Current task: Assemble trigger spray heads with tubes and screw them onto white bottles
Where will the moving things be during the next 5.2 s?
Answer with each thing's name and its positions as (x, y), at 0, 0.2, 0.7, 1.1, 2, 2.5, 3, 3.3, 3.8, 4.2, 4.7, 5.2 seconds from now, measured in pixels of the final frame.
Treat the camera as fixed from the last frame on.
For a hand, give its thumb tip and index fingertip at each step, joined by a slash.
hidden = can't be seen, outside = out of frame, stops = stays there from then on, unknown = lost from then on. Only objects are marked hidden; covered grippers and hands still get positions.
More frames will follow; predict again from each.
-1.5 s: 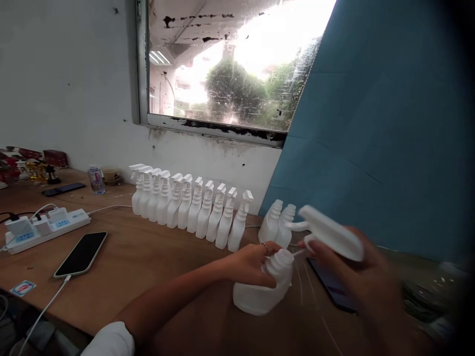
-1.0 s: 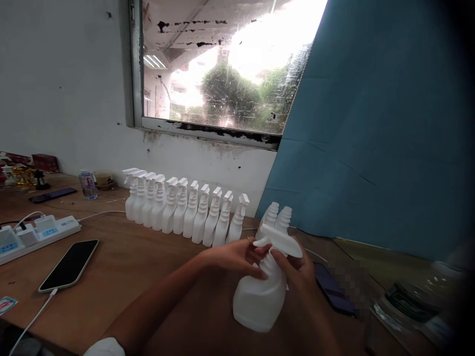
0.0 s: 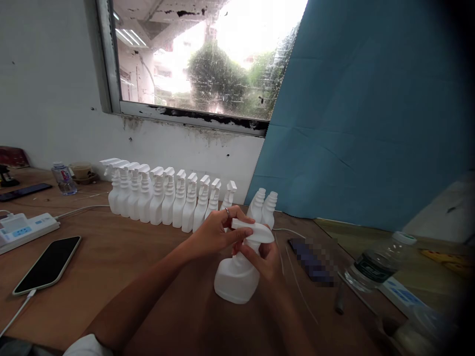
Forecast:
white plastic bottle: (237, 278) (238, 278) (239, 278) (238, 279) (240, 285) (244, 281) (275, 231) (254, 224) (236, 222) stops
white trigger spray head with tube: (253, 232) (254, 233) (255, 234) (254, 234) (255, 240) (259, 237) (339, 230) (284, 202) (247, 191) stops
white trigger spray head: hidden hidden hidden hidden hidden hidden (249, 261) (249, 261) (249, 261) (249, 261) (249, 261) (240, 265)
left hand: (255, 232)/(252, 227) (255, 232)/(252, 227) (255, 233)/(252, 229) (254, 232)/(252, 227) (144, 254)/(143, 238) (131, 271)/(132, 262) (106, 246)/(109, 236) (202, 312)/(207, 305) (199, 313)/(204, 310) (201, 311)/(205, 316) (242, 271)/(242, 260) (239, 276)/(237, 270)
right hand: (247, 243)/(248, 234) (245, 241)/(250, 227) (251, 244)/(251, 233) (246, 243)/(248, 237) (234, 250)/(233, 248) (245, 272)/(248, 253) (291, 224)/(285, 223) (262, 211)/(263, 208) (238, 205)/(239, 199) (238, 205)/(238, 198) (244, 213)/(245, 199) (267, 277)/(261, 274)

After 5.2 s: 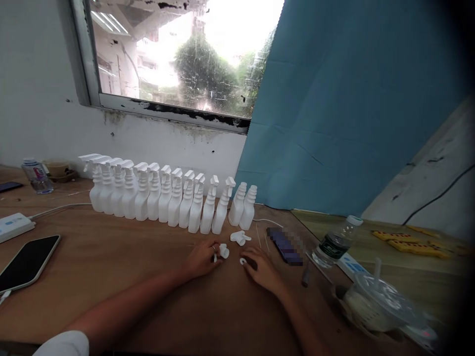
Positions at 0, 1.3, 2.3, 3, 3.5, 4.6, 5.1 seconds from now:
white trigger spray head: (222, 252) (208, 257) (210, 256) (212, 254) (212, 257) stops
small white ring gasket: (243, 261) (212, 256) hidden hidden hidden hidden hidden
thin translucent dip tube: (256, 253) (256, 253) (256, 253) (250, 256) hidden (205, 211) (206, 208)
left hand: (222, 262)/(219, 257) (209, 264)/(212, 256) (209, 265)/(211, 251) (209, 265)/(212, 252) (209, 267)/(213, 255) (211, 269)/(213, 257) (210, 268)/(212, 259)
right hand: (246, 261)/(241, 259) (214, 260)/(209, 255) (266, 250)/(266, 256) (264, 255)/(265, 258) unknown

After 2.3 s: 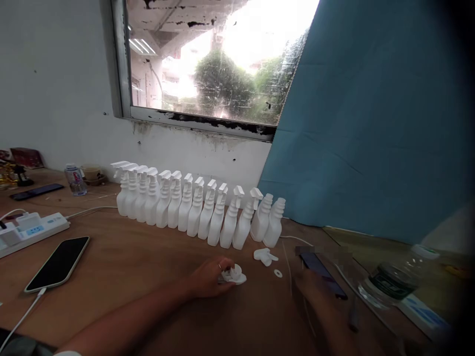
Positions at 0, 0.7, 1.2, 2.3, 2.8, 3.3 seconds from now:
thin translucent dip tube: (306, 309) (308, 303) hidden (255, 237) (256, 235) (254, 230)
left hand: (232, 287)/(234, 270) (232, 286)/(235, 271) (232, 289)/(236, 275) (234, 291)/(236, 277) stops

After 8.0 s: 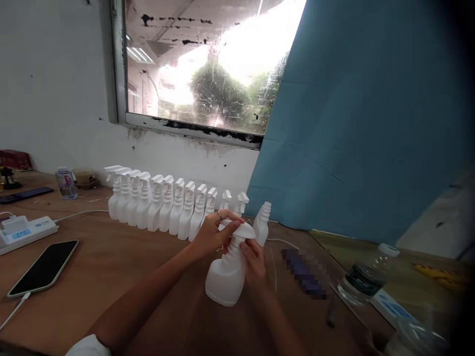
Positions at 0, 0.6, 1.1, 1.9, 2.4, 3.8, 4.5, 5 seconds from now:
white plastic bottle: (226, 278) (223, 279) (220, 278) (221, 279) (222, 280) (241, 233) stops
white trigger spray head: (239, 230) (242, 235) (239, 234) (239, 235) (236, 232) (253, 202) stops
white trigger spray head: (251, 257) (251, 257) (251, 257) (251, 257) (251, 257) (251, 257) (246, 271) (223, 275)
left hand: (242, 221)/(242, 225) (243, 227)/(243, 230) (241, 227)/(240, 231) (241, 226)/(241, 231) (173, 185)/(176, 185) (235, 298)/(242, 286) (242, 280)/(250, 274) (225, 286)/(227, 267)
right hand: (239, 241)/(234, 240) (231, 242)/(238, 231) (230, 242)/(234, 235) (225, 239)/(233, 235) (218, 236)/(226, 238) (246, 209)/(246, 206) (264, 274)/(259, 273) (231, 276)/(224, 273)

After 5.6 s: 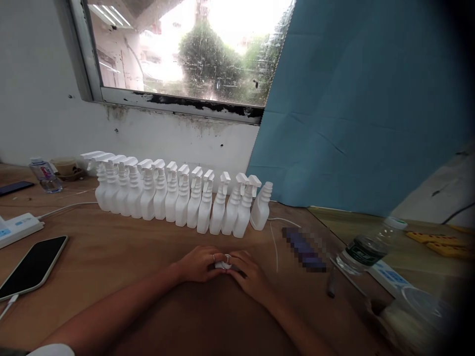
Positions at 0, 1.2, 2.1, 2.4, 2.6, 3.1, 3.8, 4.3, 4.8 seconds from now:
thin translucent dip tube: (275, 248) (277, 248) (275, 251) (275, 252) (284, 254) (251, 221) (239, 219) stops
left hand: (225, 273)/(228, 265) (222, 276)/(225, 265) (223, 276)/(225, 264) (221, 275)/(228, 256) (221, 274)/(229, 255) (223, 280)/(230, 263) stops
right hand: (229, 269)/(223, 262) (279, 253)/(279, 258) unknown

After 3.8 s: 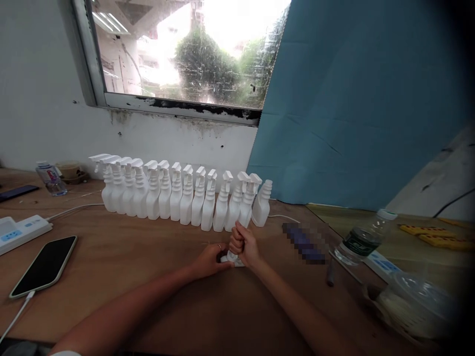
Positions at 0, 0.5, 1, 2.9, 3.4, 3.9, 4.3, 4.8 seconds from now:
white plastic bottle: (261, 206) (261, 206) (261, 206) (266, 200) (274, 224) (248, 244) (234, 248) (238, 249)
white trigger spray head: (232, 258) (233, 258) (233, 258) hidden hidden (338, 189) (242, 206) (245, 202)
thin translucent dip tube: (246, 209) (245, 209) (244, 208) hidden hidden (294, 217) hidden hidden
left hand: (235, 265)/(234, 255) (235, 265)/(234, 255) (235, 266)/(234, 255) (272, 213)/(265, 193) (272, 243)/(276, 212) (240, 257)/(247, 232) (231, 251)/(233, 225) (245, 202)/(246, 189)

